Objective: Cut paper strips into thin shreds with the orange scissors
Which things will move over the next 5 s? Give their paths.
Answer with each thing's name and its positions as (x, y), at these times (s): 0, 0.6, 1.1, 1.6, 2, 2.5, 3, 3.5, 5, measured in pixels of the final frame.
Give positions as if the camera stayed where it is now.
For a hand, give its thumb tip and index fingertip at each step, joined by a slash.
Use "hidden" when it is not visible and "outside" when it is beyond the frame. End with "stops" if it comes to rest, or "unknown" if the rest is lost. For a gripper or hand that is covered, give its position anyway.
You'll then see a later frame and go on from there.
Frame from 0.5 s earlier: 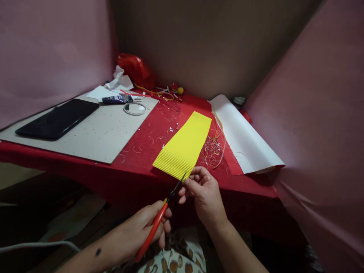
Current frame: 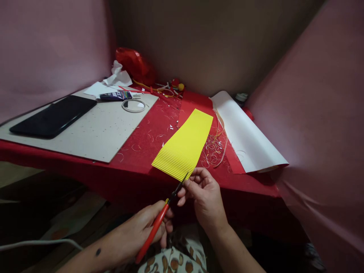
orange-handled scissors: (164, 211) (164, 211) (163, 212) (164, 213) (162, 214) (162, 215) (164, 216) (165, 217) (173, 204)
yellow corrugated paper sheet: (185, 145) (185, 145) (185, 146) (184, 148) (183, 150) (182, 151) (181, 153) (184, 155) (184, 152)
left hand: (172, 225)/(172, 221) (173, 222)/(171, 227) (172, 221)/(169, 233) (169, 222)/(170, 230) (170, 221)/(168, 238) (165, 218)/(169, 230) (166, 215)/(165, 231) (171, 211)/(163, 231) (174, 195)/(173, 215)
right hand: (184, 178)/(189, 175) (184, 179)/(191, 174) (186, 177)/(192, 173) (184, 180)/(191, 171) (183, 183)/(191, 171) (186, 177)/(192, 168) (184, 182)/(191, 169) (189, 179)/(193, 170) (195, 173)/(201, 161)

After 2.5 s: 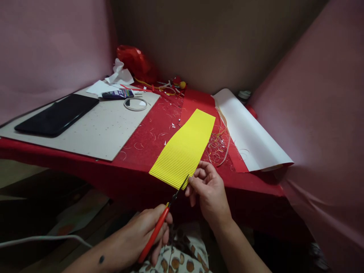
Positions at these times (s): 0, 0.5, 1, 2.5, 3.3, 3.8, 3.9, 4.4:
orange-handled scissors: (165, 213) (167, 214) (168, 214) (176, 202) (176, 202) (179, 201) stops
left hand: (168, 216)/(172, 227) (169, 213)/(169, 228) (174, 209)/(167, 228) (177, 193)/(176, 213) (181, 198)/(174, 211) (179, 209)/(173, 216) (178, 210)/(173, 215) (176, 207)/(173, 216)
right hand: (189, 175)/(195, 166) (187, 180)/(194, 168) (192, 178)/(196, 169) (198, 171)/(204, 159) (202, 169)/(206, 159) (208, 166)/(209, 159) (209, 166)/(210, 159) (208, 167)/(210, 161)

